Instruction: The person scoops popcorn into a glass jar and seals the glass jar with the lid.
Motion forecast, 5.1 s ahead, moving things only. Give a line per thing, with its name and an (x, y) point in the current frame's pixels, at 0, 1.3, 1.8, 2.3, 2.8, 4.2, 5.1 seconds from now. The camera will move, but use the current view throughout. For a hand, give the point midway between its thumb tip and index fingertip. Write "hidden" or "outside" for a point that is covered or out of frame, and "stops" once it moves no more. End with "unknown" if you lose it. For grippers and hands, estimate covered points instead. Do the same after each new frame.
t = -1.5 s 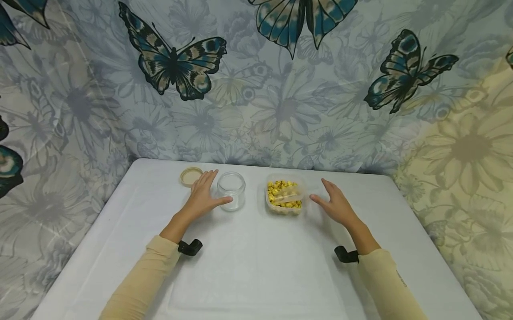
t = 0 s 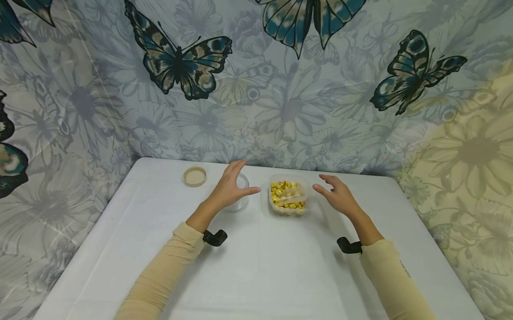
clear plastic scoop: (293, 195) (293, 195) (293, 195) (294, 194) (296, 193) (305, 186) (301, 192)
left hand: (260, 174) (291, 188) (289, 193) (287, 194) stops
right hand: (324, 180) (325, 179) (326, 182) (326, 188) (327, 185) (327, 168) (325, 180)

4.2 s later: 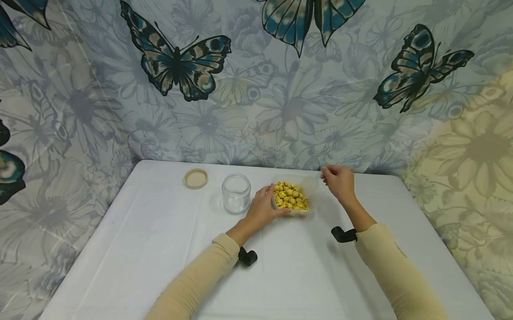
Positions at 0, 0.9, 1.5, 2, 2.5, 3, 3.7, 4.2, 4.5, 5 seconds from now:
clear plastic scoop: (308, 187) (304, 193) (301, 194) (299, 196) (299, 194) stops
right hand: (330, 168) (328, 180) (327, 185) (324, 188) (325, 188) (325, 188) (328, 187) (331, 188) stops

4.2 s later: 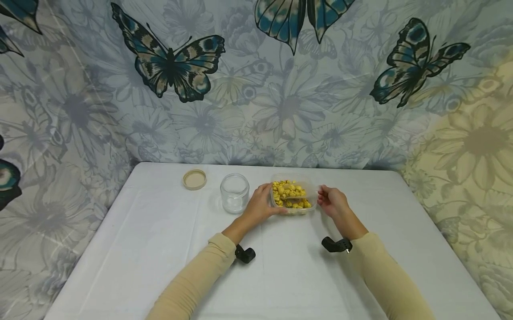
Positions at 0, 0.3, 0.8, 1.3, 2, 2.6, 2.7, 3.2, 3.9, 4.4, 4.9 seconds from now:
clear plastic scoop: (298, 190) (299, 190) (299, 189) (299, 189) (300, 189) (299, 187) (300, 186) (301, 181) (298, 175) (294, 173) (287, 172)
left hand: (288, 196) (288, 196) (288, 196) (288, 196) (288, 197) (286, 197) (286, 197) (288, 193) (286, 182) (278, 179) (265, 177)
right hand: (329, 185) (331, 185) (332, 185) (332, 184) (332, 183) (332, 181) (332, 181) (335, 177) (334, 169) (329, 166) (323, 165)

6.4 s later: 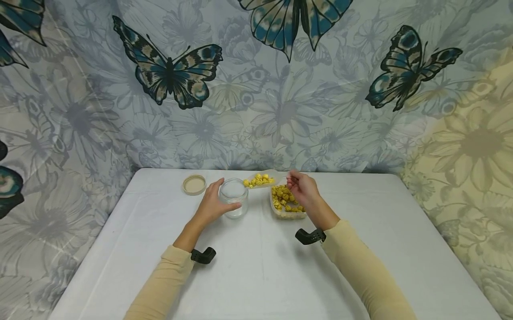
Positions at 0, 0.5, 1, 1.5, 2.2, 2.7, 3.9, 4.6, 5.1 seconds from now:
clear plastic scoop: (265, 179) (261, 180) (258, 177) (256, 172) (256, 169) (256, 170) (258, 172) (267, 170) (274, 164)
left hand: (238, 191) (240, 192) (240, 192) (239, 190) (239, 190) (239, 190) (239, 190) (239, 187) (246, 177)
right hand: (298, 171) (295, 170) (290, 163) (285, 157) (281, 151) (283, 154) (287, 155) (298, 155) (308, 149)

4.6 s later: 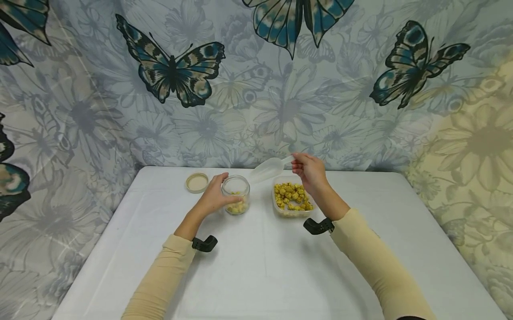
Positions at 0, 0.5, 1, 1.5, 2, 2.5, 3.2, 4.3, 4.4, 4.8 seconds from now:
clear plastic scoop: (269, 168) (276, 163) (285, 162) (293, 161) (300, 164) (307, 167) (312, 174) (306, 182) (305, 182) (302, 186)
left hand: (241, 185) (248, 176) (256, 174) (264, 174) (274, 178) (285, 187) (287, 194) (287, 197) unknown
right hand: (300, 153) (311, 148) (320, 148) (327, 148) (333, 149) (338, 153) (339, 156) (331, 165) (331, 165) (326, 170)

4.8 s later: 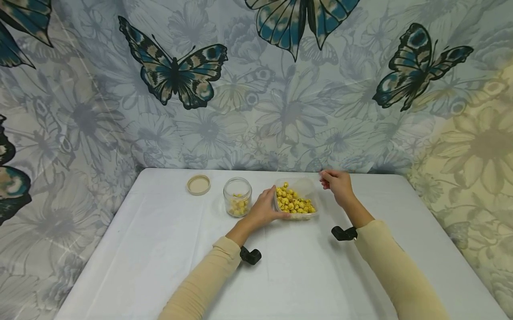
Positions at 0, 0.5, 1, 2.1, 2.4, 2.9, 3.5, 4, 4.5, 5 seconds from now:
right hand: (328, 172) (328, 183) (328, 184) (326, 189) (326, 188) (328, 188) (328, 186) (327, 186) (330, 187) (332, 187)

